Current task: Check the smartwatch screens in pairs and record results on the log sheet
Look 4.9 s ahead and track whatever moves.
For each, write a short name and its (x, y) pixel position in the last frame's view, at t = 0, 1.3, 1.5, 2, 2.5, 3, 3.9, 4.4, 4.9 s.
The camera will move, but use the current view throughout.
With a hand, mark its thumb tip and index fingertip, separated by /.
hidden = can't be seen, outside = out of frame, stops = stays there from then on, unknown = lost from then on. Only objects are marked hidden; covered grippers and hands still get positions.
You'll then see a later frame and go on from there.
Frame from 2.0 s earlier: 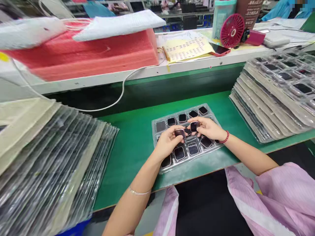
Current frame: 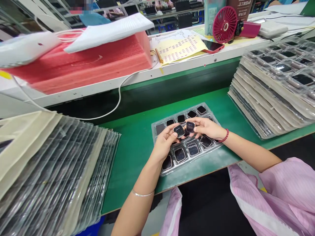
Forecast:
black-screen smartwatch body: (179, 131) (52, 127) (15, 126) (15, 126) (15, 126) hidden hidden hidden hidden
black-screen smartwatch body: (190, 127) (186, 130) (162, 121) (160, 124) (159, 127) stops
black-screen smartwatch body: (170, 123) (170, 123) (170, 123) (168, 123) (176, 127) (179, 129) (179, 131) stops
black-screen smartwatch body: (181, 119) (181, 119) (181, 118) (182, 117) (190, 120) (191, 124) (193, 127) stops
left hand: (179, 132)/(179, 124) (53, 103)/(34, 93) (122, 110)/(121, 104) (173, 124)/(169, 122) (175, 127)/(178, 119) (179, 129)/(180, 122) (181, 132)/(182, 126) stops
right hand: (191, 132)/(184, 122) (184, 128)/(182, 129) (164, 119)/(162, 119) (182, 118)/(183, 117) (191, 120)/(186, 116) (192, 127)/(186, 120) (192, 130)/(187, 126) stops

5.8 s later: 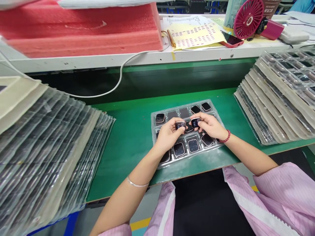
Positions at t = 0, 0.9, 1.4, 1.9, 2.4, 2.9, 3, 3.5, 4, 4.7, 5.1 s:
left hand: (186, 128)/(184, 122) (185, 124)/(184, 116) (184, 129)/(184, 117) (185, 127)/(186, 122) (185, 127)/(186, 122) (185, 128)/(186, 121) (185, 128)/(185, 121) (185, 128)/(184, 120) stops

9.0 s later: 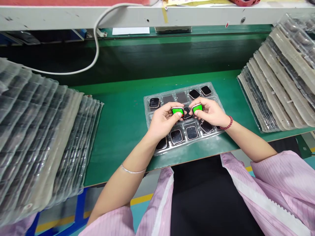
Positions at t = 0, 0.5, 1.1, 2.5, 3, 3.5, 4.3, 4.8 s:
black-screen smartwatch body: (178, 112) (177, 112) (177, 110) (177, 110) (171, 99) (177, 106) (181, 110) (181, 111)
black-screen smartwatch body: (197, 109) (196, 109) (197, 109) (194, 109) (199, 97) (198, 102) (197, 108) (196, 109)
left hand: (185, 113)/(183, 107) (185, 116)/(183, 106) (182, 118)/(182, 104) (181, 118)/(181, 105) (166, 99)/(177, 98) (183, 113)/(178, 96) (185, 116)/(184, 105) (185, 118)/(185, 105)
right hand: (194, 113)/(190, 109) (196, 115)/(189, 107) (195, 114)/(189, 108) (198, 115)/(186, 106) (201, 96)/(192, 98) (196, 109)/(193, 97) (194, 113)/(190, 107) (196, 114)/(189, 108)

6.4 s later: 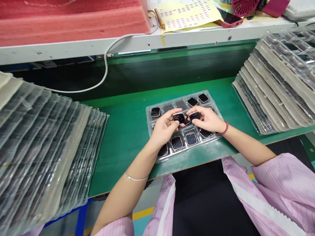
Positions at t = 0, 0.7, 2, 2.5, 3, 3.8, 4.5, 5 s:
black-screen smartwatch body: (179, 118) outside (179, 120) (170, 121) (157, 121) (177, 118) (181, 117) (182, 118)
black-screen smartwatch body: (194, 117) (195, 111) (196, 116) (199, 111) (202, 104) (194, 115) (190, 115) (191, 116)
right hand: (194, 121)/(187, 116) (198, 105)/(189, 103) (195, 117)/(189, 111) unknown

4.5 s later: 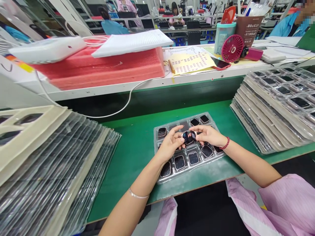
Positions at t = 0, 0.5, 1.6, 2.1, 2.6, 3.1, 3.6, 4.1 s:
black-screen smartwatch body: (185, 137) (185, 138) (181, 137) (173, 126) (174, 129) hidden hidden hidden
black-screen smartwatch body: (193, 135) (193, 136) (194, 135) (185, 124) hidden hidden hidden hidden
black-screen smartwatch body: (195, 122) (195, 122) (195, 122) (196, 121) (197, 119) (181, 129) (182, 130) (182, 132)
black-screen smartwatch body: (204, 119) (204, 119) (204, 119) (204, 119) (206, 115) (193, 125) (193, 126) (195, 127)
left hand: (186, 138)/(183, 127) (187, 138)/(184, 129) (186, 141)/(185, 131) (177, 125)/(176, 122) (199, 123)/(199, 119) (181, 130)/(183, 124) (184, 130)/(184, 125) (187, 132)/(187, 128)
right hand: (194, 139)/(189, 131) (193, 140)/(189, 131) (196, 141)/(188, 132) (184, 125)/(183, 122) (203, 117)/(204, 116) (194, 124)/(190, 120) (193, 126)/(190, 122) (194, 132)/(190, 126)

